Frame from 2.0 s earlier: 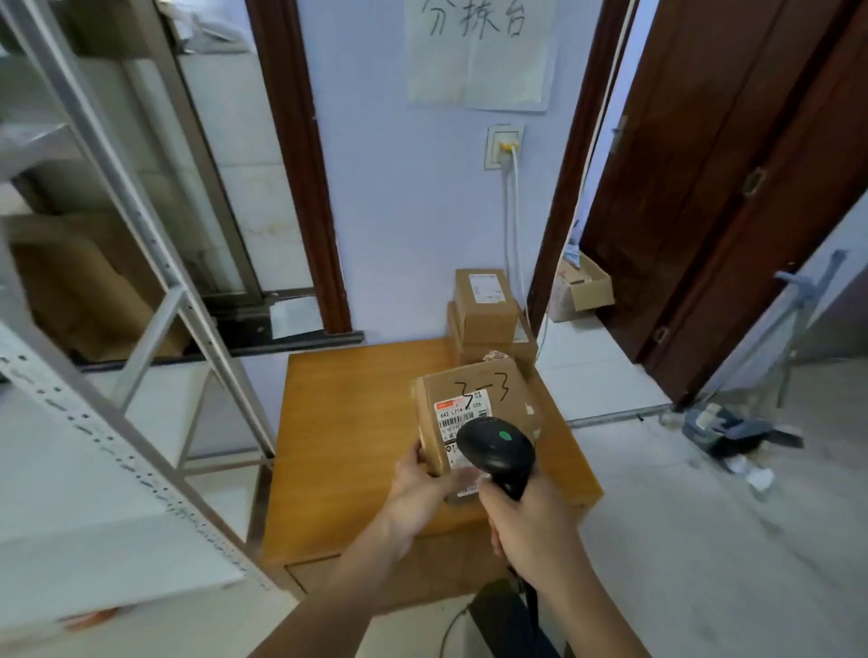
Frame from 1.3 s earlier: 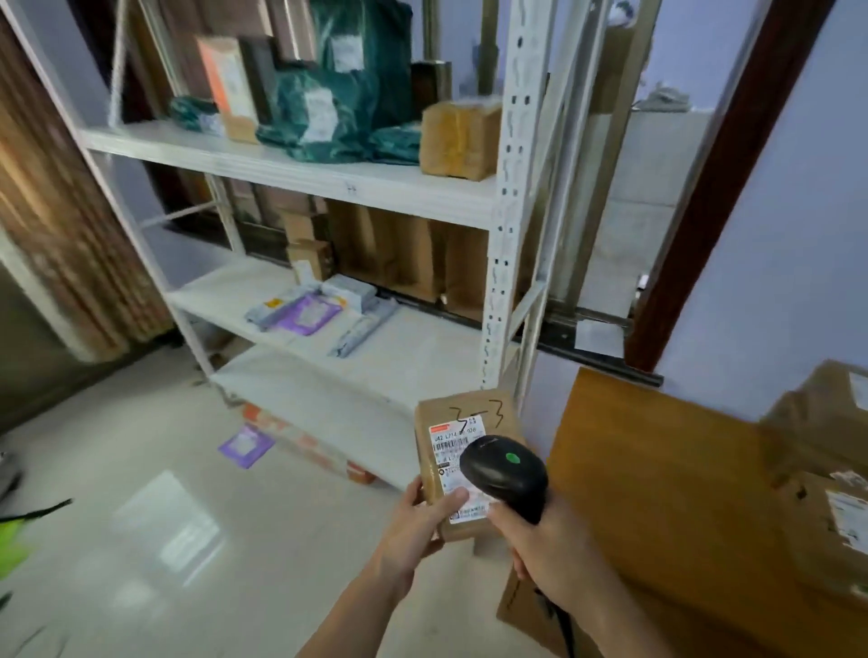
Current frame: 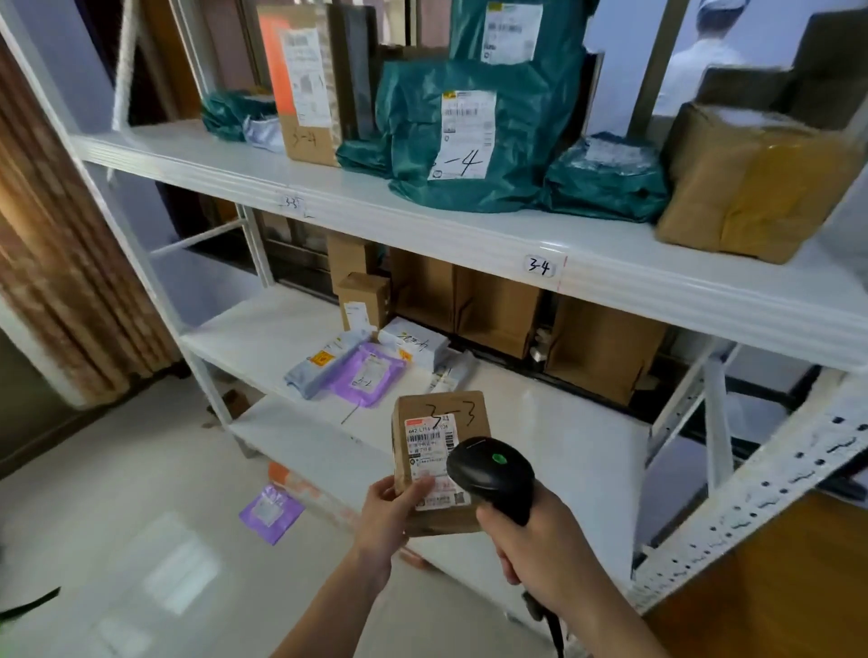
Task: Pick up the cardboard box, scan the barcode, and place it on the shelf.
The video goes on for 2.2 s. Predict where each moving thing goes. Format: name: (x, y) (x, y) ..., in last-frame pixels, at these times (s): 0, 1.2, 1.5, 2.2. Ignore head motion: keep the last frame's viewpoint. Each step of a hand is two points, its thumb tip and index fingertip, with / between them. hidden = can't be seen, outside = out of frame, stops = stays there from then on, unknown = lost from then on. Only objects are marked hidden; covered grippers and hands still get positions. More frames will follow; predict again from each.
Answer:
black barcode scanner: (494, 478) (510, 377) (504, 376) (563, 406)
small cardboard box marked 3-3: (441, 461) (492, 376) (492, 377) (479, 350)
left hand: (434, 477)/(414, 476) (488, 380)/(477, 387) (484, 366)/(473, 376) (542, 411)/(545, 388)
right hand: (478, 505)/(480, 496) (494, 391)/(501, 382) (490, 390)/(495, 382) (532, 422)/(538, 420)

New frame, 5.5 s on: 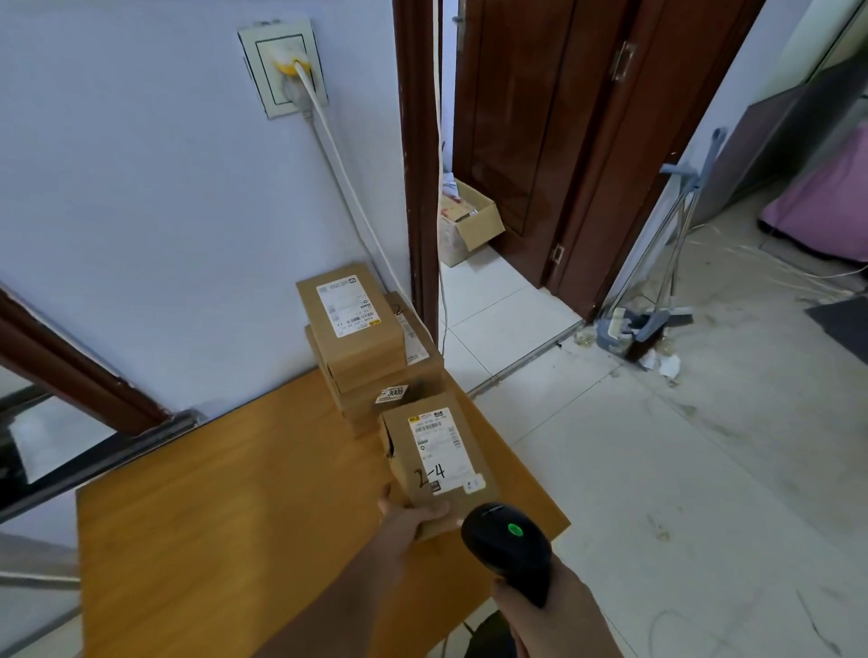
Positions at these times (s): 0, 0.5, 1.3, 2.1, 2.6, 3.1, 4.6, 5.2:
black barcode scanner: (510, 547) (528, 516) outside outside hidden hidden hidden hidden
cardboard box marked 2-4: (437, 461) (456, 483) outside hidden hidden hidden outside outside
left hand: (455, 514)/(394, 483) (482, 565)/(418, 501) outside/(352, 613) outside unknown
right hand: (483, 575)/(498, 566) (508, 568)/(519, 589) outside unknown

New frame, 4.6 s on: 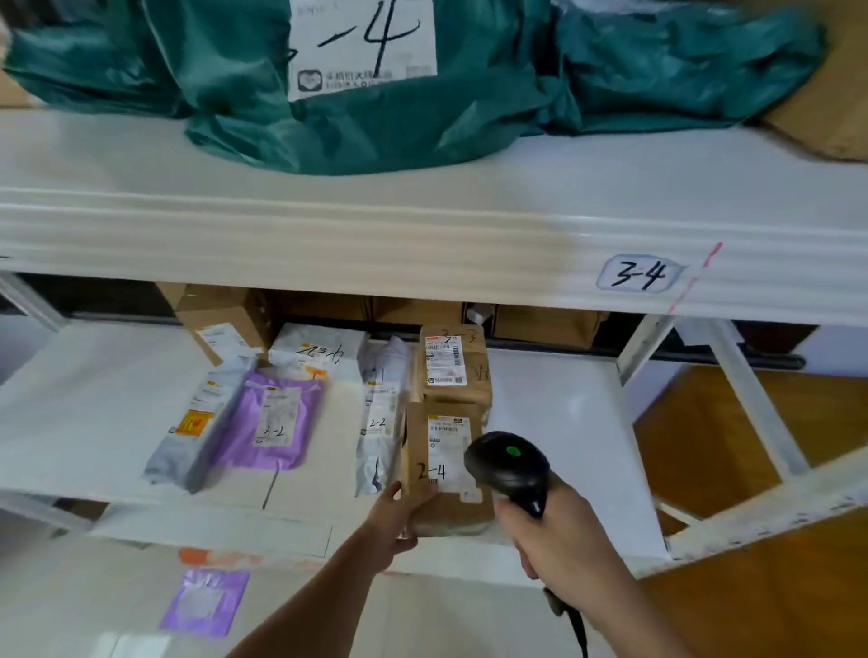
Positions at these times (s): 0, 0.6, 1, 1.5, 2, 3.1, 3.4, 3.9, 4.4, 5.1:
black barcode scanner: (510, 468) (522, 497) (707, 597) outside hidden outside outside outside outside outside
left hand: (441, 488)/(422, 484) (412, 485)/(397, 481) (455, 504)/(445, 493) outside outside outside outside outside outside outside
right hand: (500, 503)/(508, 508) (509, 535)/(514, 531) (687, 656)/(697, 655) outside unknown

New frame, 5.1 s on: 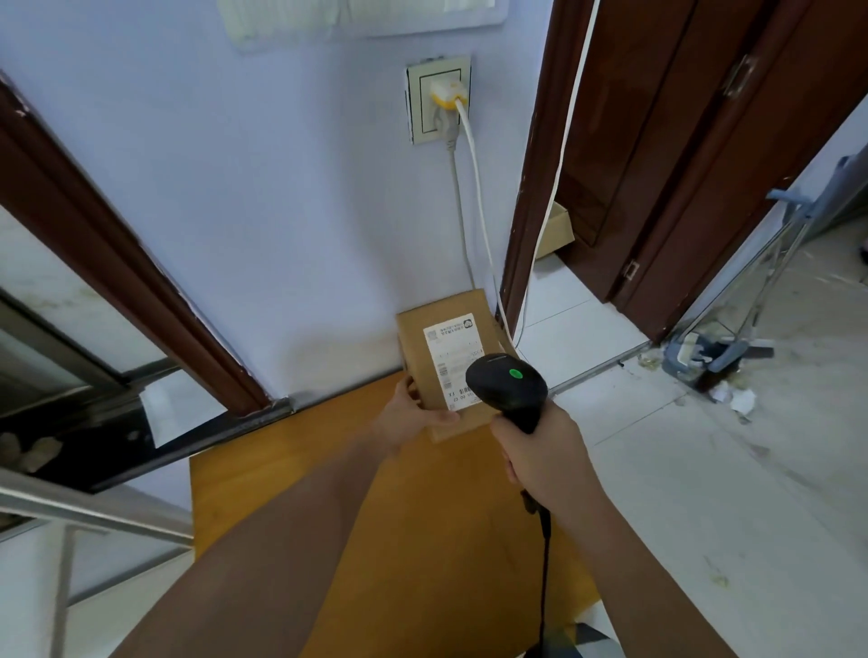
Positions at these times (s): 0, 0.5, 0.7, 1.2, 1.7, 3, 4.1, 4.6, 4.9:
black barcode scanner: (510, 389) (505, 408) (499, 422) (494, 433) (506, 425) (493, 404) (461, 427) (416, 519) (407, 645)
plain cardboard box with white labels: (454, 360) (447, 363) (439, 358) (436, 368) (433, 373) (443, 374) (442, 409) (399, 455) (372, 507)
left hand: (467, 423)/(420, 378) (457, 437)/(413, 389) (451, 423)/(410, 388) (406, 386)/(395, 390) (406, 386)/(398, 406) (413, 378)/(398, 389) (398, 366)/(375, 353) (342, 419)/(349, 413) (293, 500)/(303, 474)
right hand: (493, 423)/(504, 441) (492, 447)/(500, 461) (490, 461)/(496, 474) (483, 473)/(493, 481) (492, 462)/(503, 468) (481, 441)/(494, 450) (445, 466)/(452, 458) (405, 566)/(411, 551) outside

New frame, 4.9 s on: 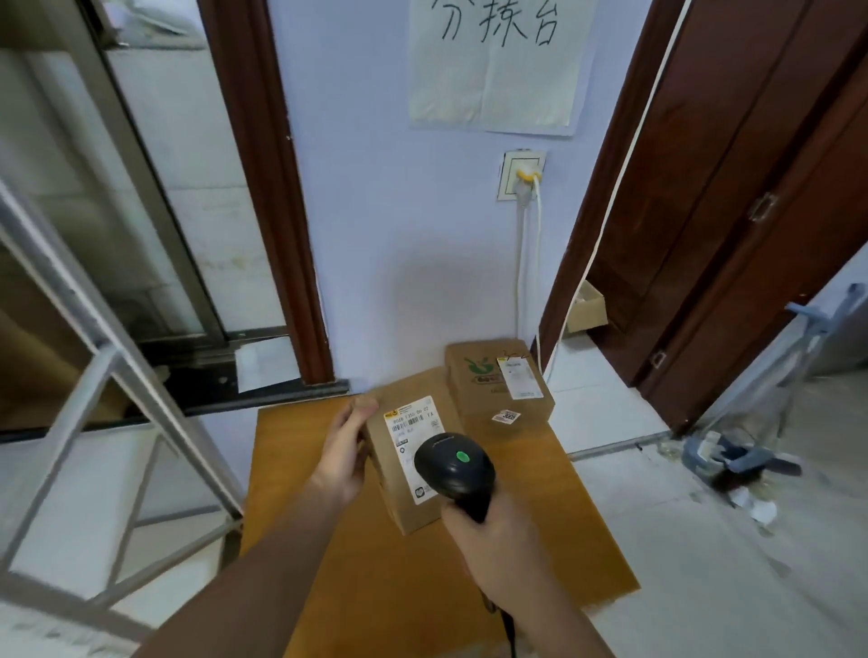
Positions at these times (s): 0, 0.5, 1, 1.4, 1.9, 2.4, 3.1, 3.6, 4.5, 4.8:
black barcode scanner: (457, 472) outside outside hidden outside outside outside outside outside outside
plain cardboard box with white labels: (416, 448) (305, 632) outside outside outside outside outside outside outside outside
left hand: (377, 403)/(378, 401) (216, 630)/(239, 602) outside outside outside outside outside outside outside outside
right hand: (437, 509)/(450, 516) outside outside unknown

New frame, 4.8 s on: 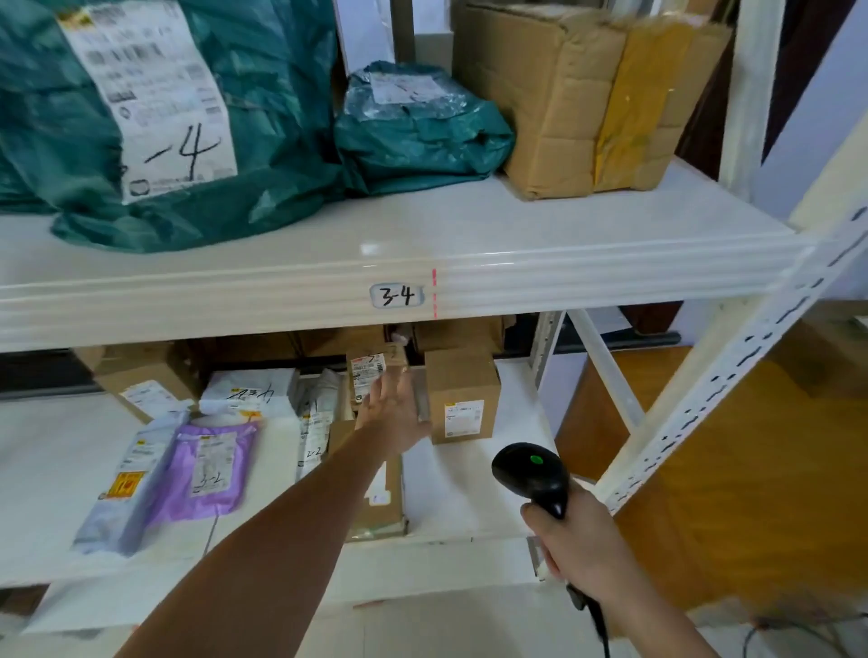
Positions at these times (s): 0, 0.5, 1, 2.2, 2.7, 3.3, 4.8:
black barcode scanner: (533, 478) outside outside outside outside outside outside
cardboard box with green logo: (830, 346) (830, 346) (830, 346) (830, 346) (830, 346) (840, 347) (835, 372)
left hand: (430, 424)/(411, 372) (558, 546)/(535, 485) outside/(846, 589) outside outside outside/(846, 324) outside/(822, 349)
right hand: (529, 511)/(531, 511) outside outside outside outside outside outside

